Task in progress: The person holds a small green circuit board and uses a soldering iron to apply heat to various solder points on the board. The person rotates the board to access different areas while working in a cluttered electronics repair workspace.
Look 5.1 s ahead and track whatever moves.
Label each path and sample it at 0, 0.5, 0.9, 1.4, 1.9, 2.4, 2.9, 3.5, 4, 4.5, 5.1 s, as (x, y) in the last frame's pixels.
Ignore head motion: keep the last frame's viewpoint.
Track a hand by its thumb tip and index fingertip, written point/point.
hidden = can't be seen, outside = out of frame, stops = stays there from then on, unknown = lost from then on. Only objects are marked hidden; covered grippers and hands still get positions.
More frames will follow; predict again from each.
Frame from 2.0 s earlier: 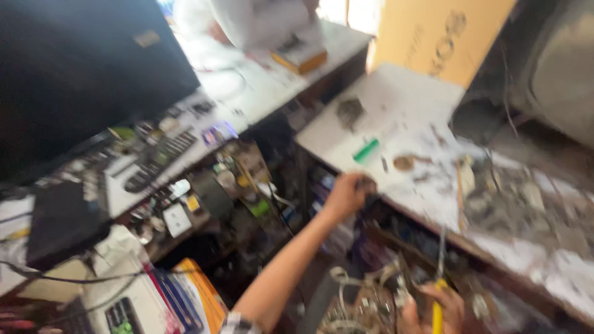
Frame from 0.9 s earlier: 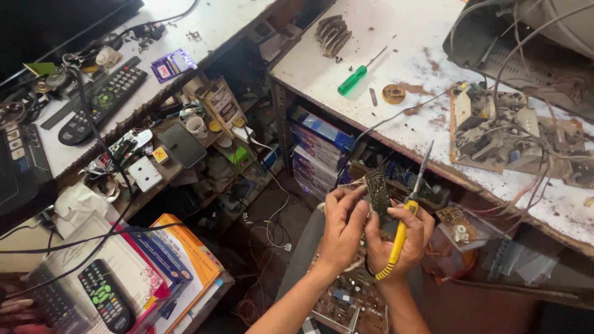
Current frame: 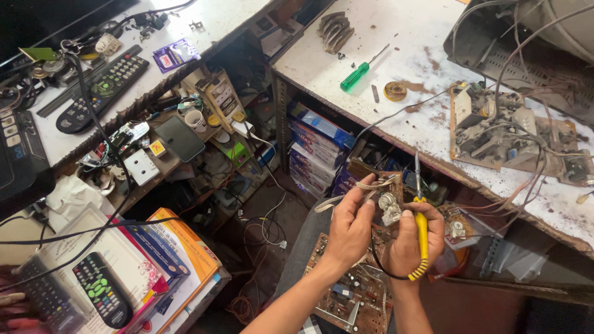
small green circuit board: (389, 197) (388, 199) (376, 200) (362, 195) (339, 187) (342, 180) (340, 176) (347, 179) (352, 179) (356, 174) (357, 176)
yellow-handled soldering iron: (420, 206) (420, 210) (409, 212) (395, 205) (439, 134) (429, 115) (416, 208) (403, 213) (400, 216) (394, 221) (394, 221)
left hand: (372, 201)/(375, 176) (385, 197)/(388, 183) (366, 194)/(365, 185) (351, 185)/(352, 175) (332, 175)/(333, 171) (334, 168)/(339, 163) (331, 163)/(342, 159) (333, 162)/(348, 162) (337, 164)/(352, 163) (345, 169)/(351, 164) (347, 170)/(352, 169)
right hand: (408, 213)/(414, 207) (390, 218)/(407, 212) (361, 225)/(390, 216) (349, 220)/(379, 207) (444, 135)/(441, 129) (429, 113)/(428, 110) (423, 213)/(421, 208) (410, 218)/(407, 211) (405, 222)/(404, 215) (398, 227)/(398, 221) (397, 226)/(398, 220)

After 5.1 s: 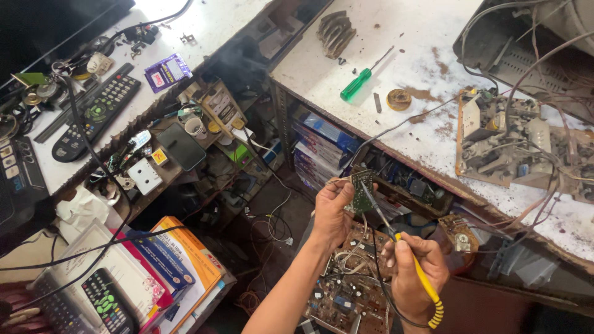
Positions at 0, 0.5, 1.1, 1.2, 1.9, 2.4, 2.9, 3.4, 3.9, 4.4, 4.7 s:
small green circuit board: (361, 190) (360, 191) (359, 191) (359, 192) (360, 193) (352, 189) (353, 191) (353, 191) (353, 193) (352, 194) (346, 201)
yellow-handled soldering iron: (400, 238) (443, 203) (409, 231) (409, 231) (422, 231) (436, 213) (417, 222) (417, 220) (422, 218) (424, 216) (433, 206)
left hand: (350, 185)/(356, 183) (342, 180)/(360, 176) (342, 180)/(361, 177) (342, 180)/(360, 177) (343, 179)/(359, 178) (338, 174)/(353, 175) (342, 175)/(353, 176) (344, 175)/(354, 177) (345, 174)/(355, 178) (347, 175)/(355, 179) (348, 182)/(353, 186)
right hand: (403, 244)/(404, 238) (458, 207)/(449, 201) (417, 237)/(415, 231) (415, 237)/(414, 231) (427, 236)/(427, 233) (451, 216)/(449, 214) (424, 224)/(425, 220) (424, 223)/(424, 220) (429, 220)/(430, 216) (433, 217)/(431, 215) (444, 203)/(439, 202)

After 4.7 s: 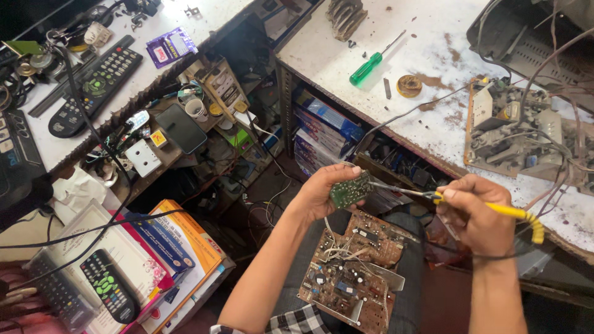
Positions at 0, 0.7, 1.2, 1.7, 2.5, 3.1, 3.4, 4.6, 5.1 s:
yellow-handled soldering iron: (441, 196) (438, 206) (423, 223) (420, 221) (435, 206) (452, 201) (446, 192) (406, 221) (401, 224)
left hand: (355, 169)/(360, 174) (353, 168)/(357, 173) (347, 167)/(357, 173) (348, 167)/(358, 173) (354, 174)/(351, 182) (345, 167)/(356, 172) (342, 164)/(355, 168) (342, 167)/(347, 172) (347, 169)/(351, 171)
right hand: (452, 193)/(447, 192) (451, 197)/(446, 199) (440, 222)/(435, 221) (434, 220)/(431, 219) (444, 205)/(443, 206) (467, 205)/(458, 205) (459, 193)/(450, 192) (410, 228)/(411, 221) (405, 231)/(408, 224)

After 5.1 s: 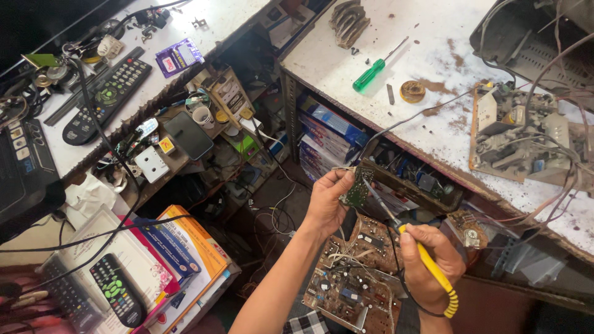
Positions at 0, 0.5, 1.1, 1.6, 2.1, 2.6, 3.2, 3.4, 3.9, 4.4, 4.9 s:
small green circuit board: (357, 187) (359, 187) (360, 187) (360, 186) (350, 182) (352, 187) (355, 181) (355, 181) (358, 183) (359, 185) (367, 197)
yellow-handled soldering iron: (404, 230) (397, 234) (397, 234) (443, 222) (463, 184) (457, 121) (417, 225) (409, 225) (408, 223) (410, 223) (412, 230)
left hand: (349, 175)/(354, 176) (350, 174)/(354, 176) (351, 175)/(354, 178) (350, 174)/(355, 174) (338, 171)/(344, 169) (340, 176)/(343, 179) (339, 171)/(349, 170) (340, 173)/(349, 172) (342, 173)/(349, 173) (346, 175)/(352, 174) (358, 183)/(359, 183)
right hand: (408, 236)/(411, 229) (398, 239)/(402, 232) (399, 238)/(402, 233) (455, 224)/(448, 225) (480, 188)/(468, 187) (450, 109)/(451, 114) (432, 224)/(427, 223) (426, 225)/(421, 225) (423, 223)/(419, 221) (424, 222)/(421, 225) (424, 222)/(413, 227)

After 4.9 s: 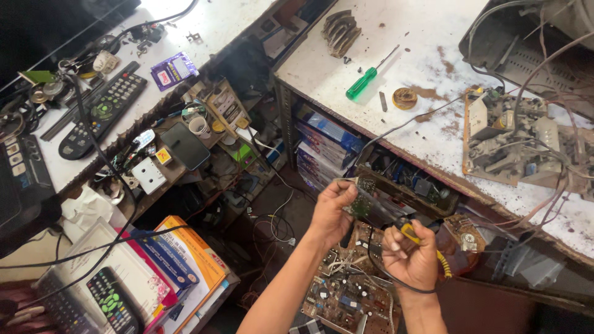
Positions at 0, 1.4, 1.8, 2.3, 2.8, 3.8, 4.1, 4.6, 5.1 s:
small green circuit board: (363, 199) (361, 196) (363, 196) (362, 196) (360, 194) (355, 192) stops
yellow-handled soldering iron: (408, 230) (411, 235) (412, 235) (410, 238) (436, 223) (408, 230) (406, 231) (426, 229) (442, 201)
left hand: (354, 185)/(355, 185) (346, 183)/(354, 187) (349, 184)/(356, 188) (350, 184)/(354, 187) (345, 182)/(352, 185) (338, 180)/(347, 183) stops
right hand: (421, 222)/(410, 227) (425, 234)/(420, 235) (426, 233)/(421, 239) (423, 240)/(421, 240) (451, 226)/(442, 225) (422, 229)/(420, 227) (419, 230)/(415, 229) (436, 233)/(434, 236) (461, 204)/(449, 200)

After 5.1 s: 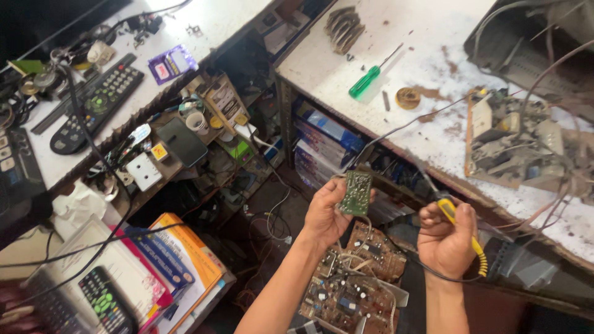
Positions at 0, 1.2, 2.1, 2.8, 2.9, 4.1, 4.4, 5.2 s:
yellow-handled soldering iron: (445, 205) (420, 234) (405, 231) (423, 231) (445, 221) (407, 229) (407, 230) (448, 202)
right hand: (464, 209)/(452, 205) (436, 233)/(430, 235) (420, 229)/(413, 227) (432, 235)/(430, 235) (458, 222)/(450, 220) (421, 227)/(419, 225) (421, 228)/(418, 227) (465, 205)/(452, 205)

